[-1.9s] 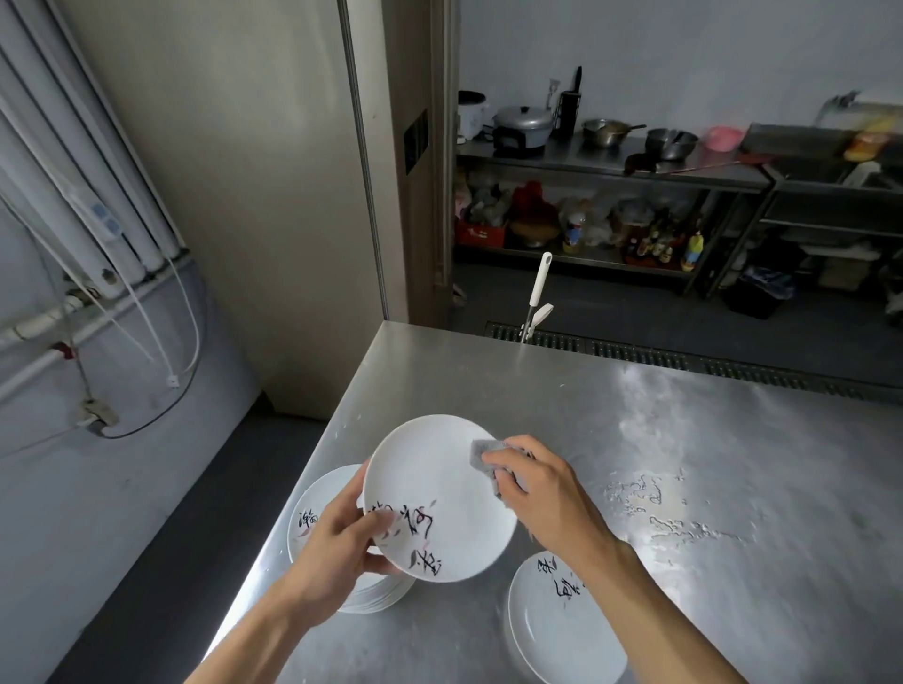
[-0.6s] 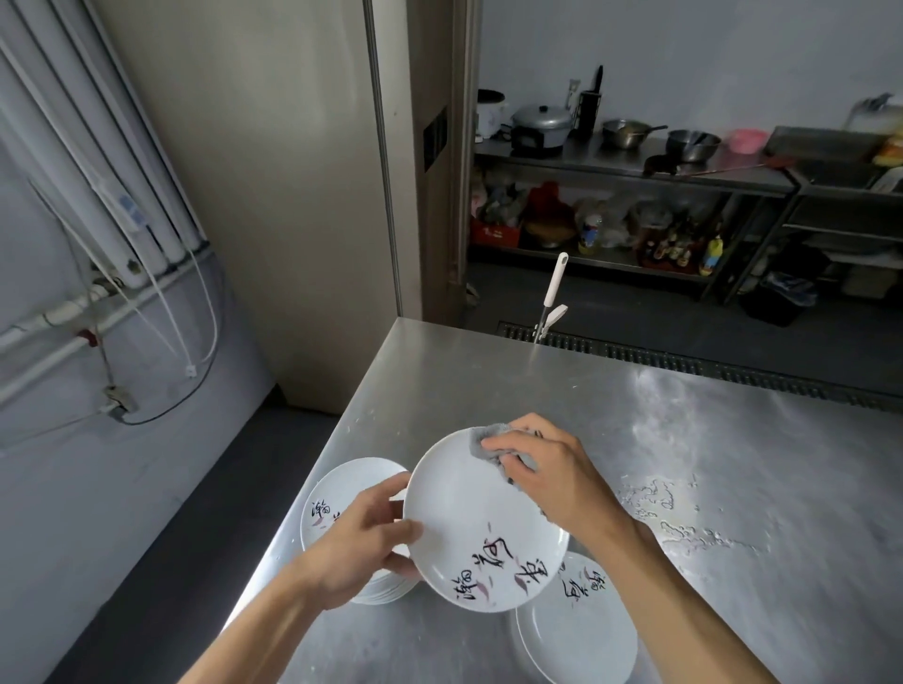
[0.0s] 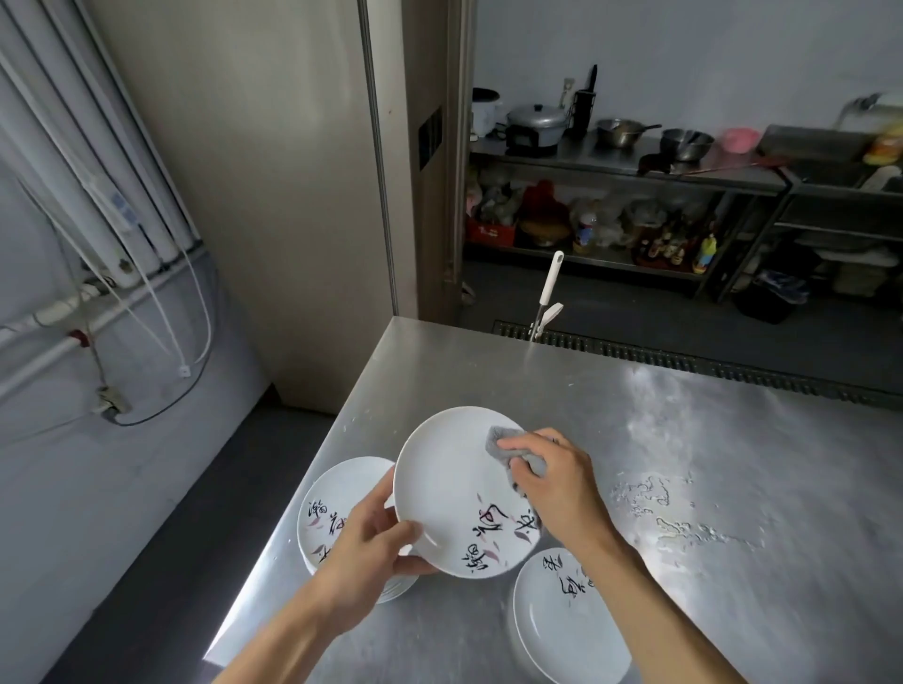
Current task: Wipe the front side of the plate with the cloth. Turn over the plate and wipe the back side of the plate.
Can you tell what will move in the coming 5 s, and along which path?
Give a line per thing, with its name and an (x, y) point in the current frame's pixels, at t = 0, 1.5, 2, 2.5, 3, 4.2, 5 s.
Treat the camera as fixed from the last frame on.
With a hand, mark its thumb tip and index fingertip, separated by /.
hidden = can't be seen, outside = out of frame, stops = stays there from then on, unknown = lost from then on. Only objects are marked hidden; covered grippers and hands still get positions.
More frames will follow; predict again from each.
white plate with black calligraphy: (467, 492) (450, 479) (458, 482) (456, 486) (451, 500) (453, 503) (444, 520)
small grey cloth: (512, 450) (514, 476) (521, 468) (517, 459) (516, 477) (530, 471) (455, 463)
left hand: (418, 530)/(431, 464) (406, 519)/(408, 443) (400, 504)/(422, 467) (407, 528)/(426, 475) (398, 517)/(419, 472) (427, 536)/(435, 540) (412, 530)/(422, 498)
right hand: (521, 464)/(499, 449) (513, 477)/(493, 462) (524, 472)/(502, 457) (512, 465)/(496, 442) (509, 482)/(496, 468) (518, 439)/(509, 434) (456, 474)/(450, 455)

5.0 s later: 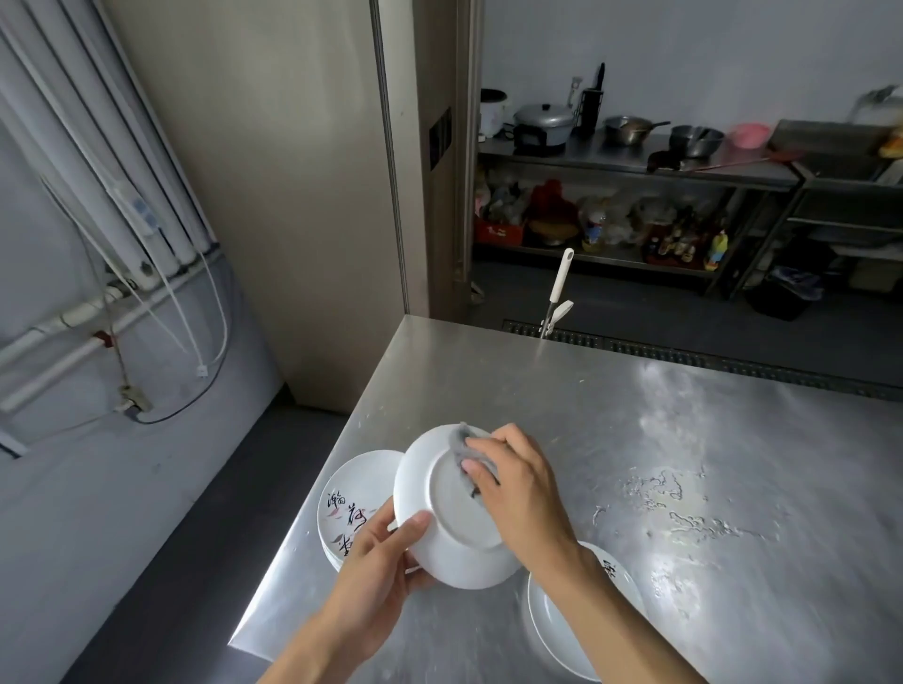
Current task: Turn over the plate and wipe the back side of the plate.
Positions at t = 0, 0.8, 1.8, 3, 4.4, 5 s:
white plate with black calligraphy: (461, 506) (445, 502) (447, 537) (427, 496) (445, 530) (429, 530)
small grey cloth: (471, 453) (485, 448) (486, 476) (496, 470) (462, 482) (477, 493)
left hand: (431, 516)/(440, 486) (394, 519)/(409, 486) (416, 523)/(410, 483) (401, 492)/(401, 456) (418, 532)/(417, 492) (410, 528)/(407, 497)
right hand: (472, 463)/(466, 445) (479, 444)/(470, 417) (483, 480)/(463, 461) (500, 467)/(478, 445) (475, 480)/(446, 468) (487, 493)/(460, 480)

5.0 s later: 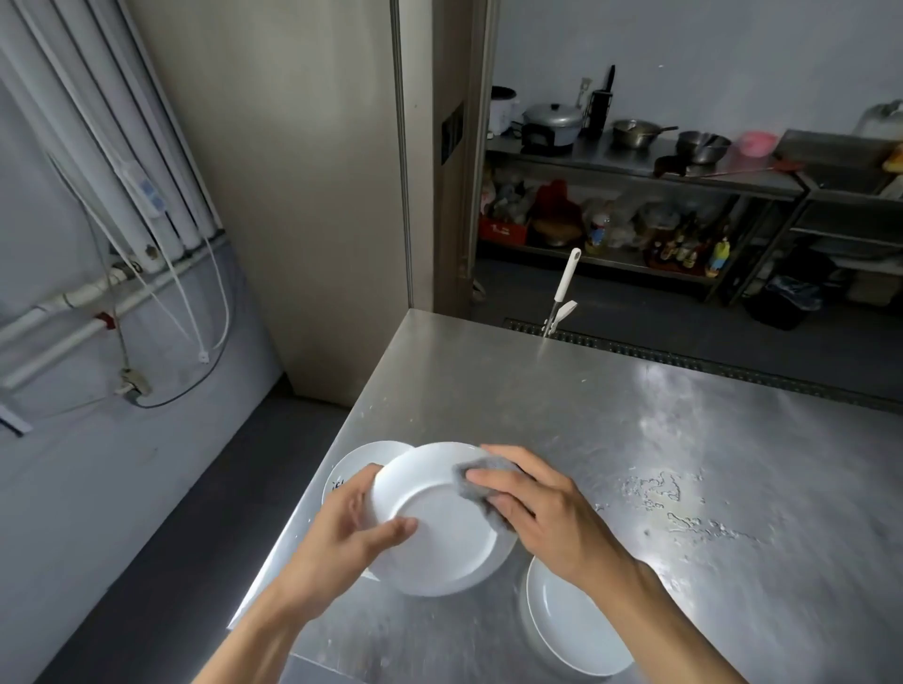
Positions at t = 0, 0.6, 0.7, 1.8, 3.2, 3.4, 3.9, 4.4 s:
white plate with black calligraphy: (440, 519) (451, 504) (436, 489) (466, 506) (458, 508) (493, 532) (579, 592) (593, 606)
small grey cloth: (488, 484) (501, 466) (524, 484) (514, 455) (584, 504) (585, 536) (639, 601) (649, 623)
left hand: (421, 516)/(418, 485) (420, 506)/(413, 478) (408, 493)/(400, 466) (434, 498)/(435, 468) (412, 525)/(430, 485) (451, 536)/(460, 487) (517, 590)/(545, 564) (533, 588)/(564, 581)
right hand: (497, 485)/(471, 471) (511, 467)/(487, 450) (523, 475)/(502, 457) (512, 452)/(495, 431) (587, 516)/(571, 468) (570, 508)/(575, 480) (626, 586)/(627, 570) (649, 622)/(642, 599)

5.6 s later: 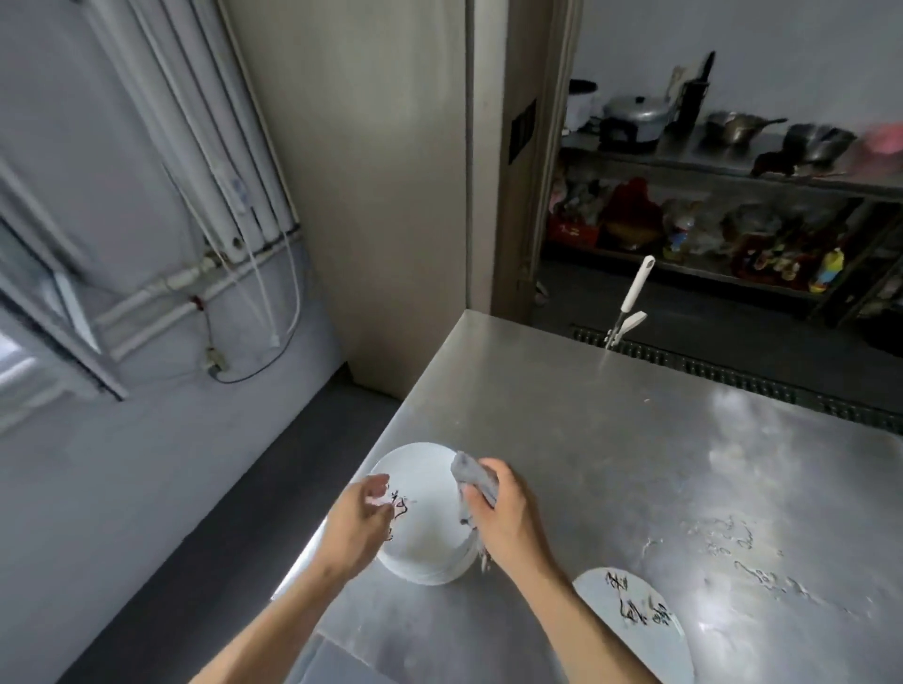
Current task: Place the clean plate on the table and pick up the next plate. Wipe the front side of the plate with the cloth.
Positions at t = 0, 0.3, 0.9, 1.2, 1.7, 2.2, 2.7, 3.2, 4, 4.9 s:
white plate with black calligraphy: (422, 505) (419, 502) (421, 504) (422, 504) (468, 521) (487, 533) (484, 525) (485, 525) (499, 562) (513, 561)
small grey cloth: (473, 482) (462, 498) (465, 501) (464, 499) (431, 479) (449, 474) (506, 468) (525, 485) (508, 487) (514, 481)
left hand: (379, 511)/(390, 485) (357, 530)/(376, 523) (359, 520)/(379, 509) (371, 529)/(371, 506) (410, 540)/(430, 484) (427, 546)/(450, 484) (425, 542)/(447, 472) (430, 525)/(456, 488) (438, 536)/(468, 500) (445, 539)/(478, 499)
right hand: (469, 489)/(474, 469) (465, 506)/(465, 494) (470, 505)/(466, 494) (467, 505)/(457, 496) (440, 497)/(431, 472) (467, 488)/(457, 475) (510, 481)/(504, 463) (538, 496)/(523, 481) (529, 501)/(508, 490) (534, 495)/(511, 485)

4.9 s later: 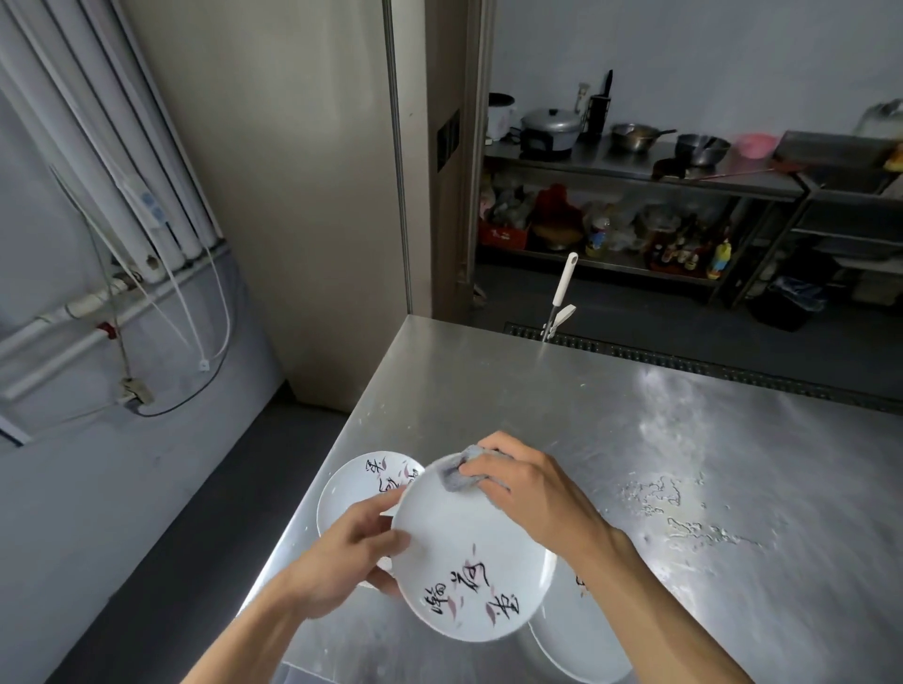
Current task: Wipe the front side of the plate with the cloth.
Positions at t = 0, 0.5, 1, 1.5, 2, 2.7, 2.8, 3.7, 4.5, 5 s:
white plate with black calligraphy: (474, 546) (467, 524) (470, 541) (468, 522) (449, 505) (456, 511) (475, 523) (440, 508) (426, 520) (442, 538)
small grey cloth: (468, 468) (489, 464) (464, 464) (466, 457) (497, 464) (496, 475) (479, 446) (493, 492) (485, 498) (479, 486)
left hand: (407, 535)/(436, 491) (414, 527)/(434, 479) (420, 541)/(442, 495) (407, 518)/(433, 471) (393, 520)/(413, 465) (391, 525)/(419, 466) (406, 531)/(433, 472) (382, 510)/(395, 438) (373, 540)/(377, 461) (385, 562)/(409, 517)
right hand: (488, 479)/(466, 473) (502, 473)/(484, 463) (474, 473)/(457, 465) (488, 463)/(463, 460) (506, 472)/(488, 459) (505, 479)/(487, 470) (491, 456)/(474, 444) (499, 493)/(483, 485) (495, 507)/(481, 502) (497, 490)/(474, 487)

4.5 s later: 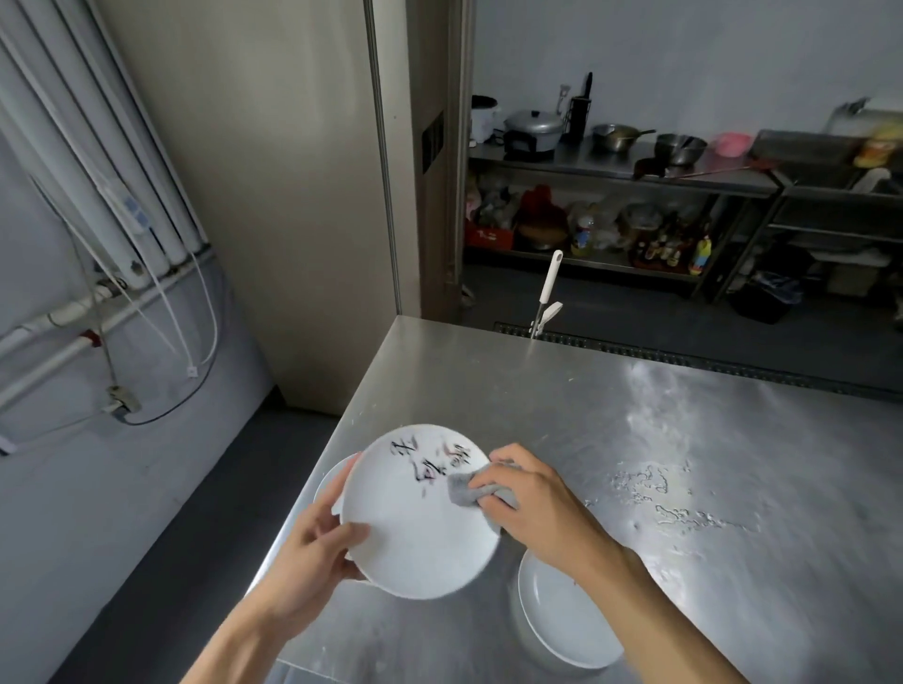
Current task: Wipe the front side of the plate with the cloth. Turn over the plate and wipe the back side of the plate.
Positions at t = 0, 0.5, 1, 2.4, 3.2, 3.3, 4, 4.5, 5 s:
white plate with black calligraphy: (420, 511) (437, 528) (419, 490) (496, 498) (509, 483) (512, 481) (469, 469) (458, 477) (478, 523)
small grey cloth: (478, 488) (471, 475) (479, 490) (542, 465) (563, 467) (567, 455) (484, 488) (459, 486) (479, 450)
left hand: (370, 532)/(371, 455) (382, 553)/(404, 509) (380, 533)/(394, 496) (440, 501)/(452, 469) (468, 511)/(502, 504) (473, 511)/(497, 499) (442, 479)/(450, 460) (427, 482)/(440, 466) (436, 523)/(447, 485)
right hand: (488, 496)/(474, 491) (489, 479)/(467, 477) (487, 491)/(469, 486) (547, 472)/(527, 460) (566, 479)/(553, 464) (562, 445)/(555, 442) (477, 495)/(476, 473) (453, 490)/(455, 477) (478, 445)/(466, 425)

